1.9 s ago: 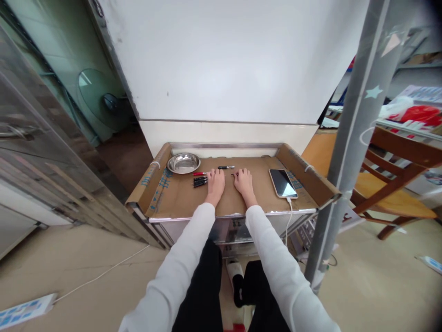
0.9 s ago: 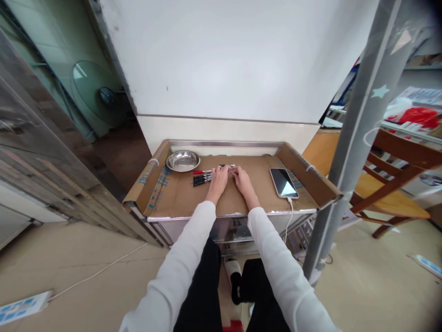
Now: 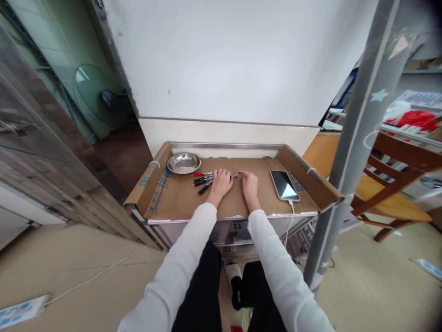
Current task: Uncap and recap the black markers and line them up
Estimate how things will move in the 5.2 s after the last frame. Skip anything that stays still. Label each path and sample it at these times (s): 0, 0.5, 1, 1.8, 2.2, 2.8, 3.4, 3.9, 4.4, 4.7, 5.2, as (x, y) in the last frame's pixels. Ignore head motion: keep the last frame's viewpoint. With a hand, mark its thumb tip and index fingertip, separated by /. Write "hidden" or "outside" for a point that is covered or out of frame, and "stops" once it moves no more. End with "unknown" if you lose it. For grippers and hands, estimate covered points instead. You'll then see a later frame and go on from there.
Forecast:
black marker: (232, 176) (231, 174) (223, 176) hidden hidden (210, 183) (227, 167) (233, 165) (230, 160) (227, 163) (224, 169)
left hand: (232, 178)/(231, 177) (230, 179)/(230, 176) (224, 179)/(223, 177) (227, 188)/(229, 186) (221, 185)/(222, 181) (211, 187)/(208, 184) (230, 167)/(231, 163) (233, 161)/(234, 156) (225, 154)/(226, 151) (222, 160)/(224, 160) (223, 170)/(228, 168)
right hand: (244, 174)/(237, 172) (243, 173)/(238, 170) (240, 179)/(239, 162) (236, 180)/(232, 178) (236, 179)/(232, 178) (237, 175)/(232, 173) (236, 163)/(232, 164) (237, 167)/(236, 165) (239, 165)/(240, 164) (239, 165)/(239, 163) (231, 173)/(224, 171)

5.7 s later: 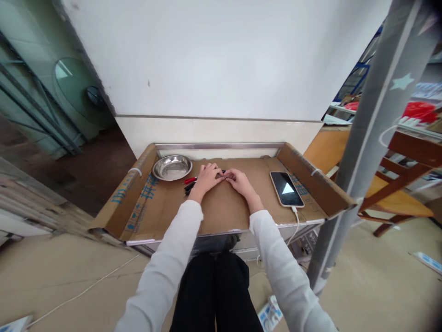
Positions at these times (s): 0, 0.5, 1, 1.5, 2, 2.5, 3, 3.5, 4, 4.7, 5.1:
black marker: hidden hidden (196, 193) (195, 194) (215, 174) (213, 167) (212, 188) (224, 178) stops
left hand: (223, 178)/(222, 177) (219, 172)/(218, 170) (197, 194)/(195, 191) (196, 196)/(198, 192) (217, 174)/(218, 167) (204, 158)/(202, 154) (207, 187)/(205, 185) (220, 180)/(222, 179) (212, 198)/(214, 193) (224, 181)/(227, 180) (222, 181)/(226, 178)
right hand: (227, 179)/(223, 176) (231, 173)/(227, 172) (228, 177)/(223, 178) (228, 177)/(221, 176) (222, 173)/(218, 173) (224, 172)/(219, 170) (233, 171)/(233, 164) (235, 169)/(236, 164) (232, 181)/(222, 176) (232, 180)/(228, 176) (233, 180)/(228, 177)

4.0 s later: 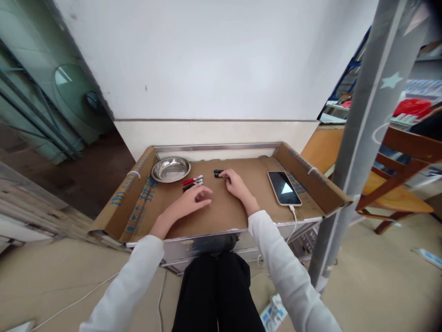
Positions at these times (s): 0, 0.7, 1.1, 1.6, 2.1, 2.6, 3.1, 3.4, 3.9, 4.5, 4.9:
black marker: (190, 191) (190, 191) (190, 191) (190, 191) (190, 191) (190, 191) (196, 193) (213, 179) (227, 169) (226, 184) (220, 179)
left hand: (210, 199)/(212, 194) (221, 182)/(225, 181) (220, 182)/(224, 179) (221, 179)/(223, 178) (223, 181)/(225, 181) (214, 177)/(216, 176) (193, 197)/(194, 194) (209, 184)/(210, 179) (225, 164)/(227, 157) (223, 187)/(225, 184) (213, 183)/(217, 178)
right hand: (229, 182)/(220, 177) (230, 181)/(225, 177) (231, 181)/(226, 177) (230, 181)/(226, 178) (230, 180)/(226, 178) (228, 178)/(226, 177) (227, 173)/(225, 172) (224, 169)/(218, 172) (227, 170)/(225, 169) (238, 168)/(236, 163) (225, 190)/(218, 182)

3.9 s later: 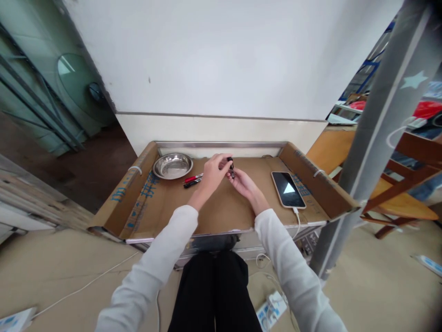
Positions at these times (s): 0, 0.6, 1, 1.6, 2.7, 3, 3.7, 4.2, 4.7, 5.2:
black marker: (231, 168) (229, 183) (222, 178) (227, 178) stops
black marker: (193, 184) (193, 184) (193, 184) (193, 184) (196, 183) (225, 184) (221, 180) (226, 189) stops
left hand: (229, 162)/(231, 156) (226, 185)/(227, 183) (216, 181)/(219, 177) (223, 184)/(222, 184) (199, 183)/(198, 181) (227, 186)/(228, 180) (212, 177)/(212, 165) (220, 188)/(225, 186) (223, 190)/(225, 187) (221, 187)/(221, 186)
right hand: (231, 168)/(229, 167) (242, 167)/(240, 162) (228, 189)/(221, 180) (235, 184)/(230, 184) (237, 180)/(231, 180) (234, 174)/(227, 176) (232, 178)/(227, 176) (237, 178)/(234, 176) (233, 191)/(229, 190) (234, 189)/(231, 188)

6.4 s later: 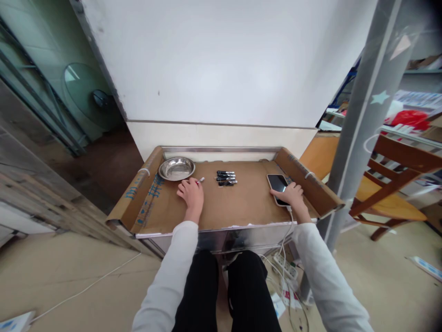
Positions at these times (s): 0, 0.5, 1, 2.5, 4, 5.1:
red marker: (198, 182) (215, 179) (214, 178) (218, 180) (217, 180) (225, 188)
left hand: (198, 183)/(197, 183) (215, 179)/(217, 178) (215, 179)/(216, 176) (219, 181)/(217, 178) (210, 177)/(210, 169) (220, 191)/(224, 187)
right hand: (267, 188)/(290, 185) (300, 184)/(289, 189) (297, 185)/(285, 185) (260, 187)/(255, 184) (234, 184)/(228, 182) (236, 189)/(230, 186)

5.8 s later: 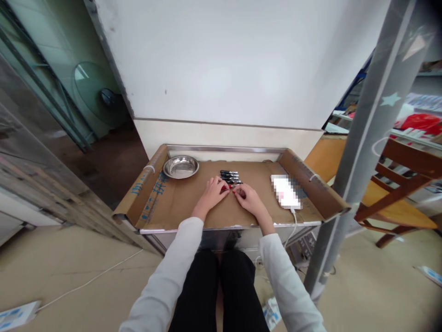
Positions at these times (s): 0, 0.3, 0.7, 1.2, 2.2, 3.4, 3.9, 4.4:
small red marker cap: (236, 190) (236, 190) (236, 190) (236, 190) (235, 189) (233, 170) stops
left hand: (228, 191)/(227, 189) (226, 186)/(225, 186) (212, 180)/(214, 181) (212, 176)/(212, 174) (226, 190)/(225, 189) (230, 171)/(231, 172) stops
right hand: (238, 194)/(234, 192) (240, 188)/(237, 184) (249, 181)/(244, 181) (246, 178)/(243, 178) (237, 192)/(236, 191) (238, 173)/(235, 173) stops

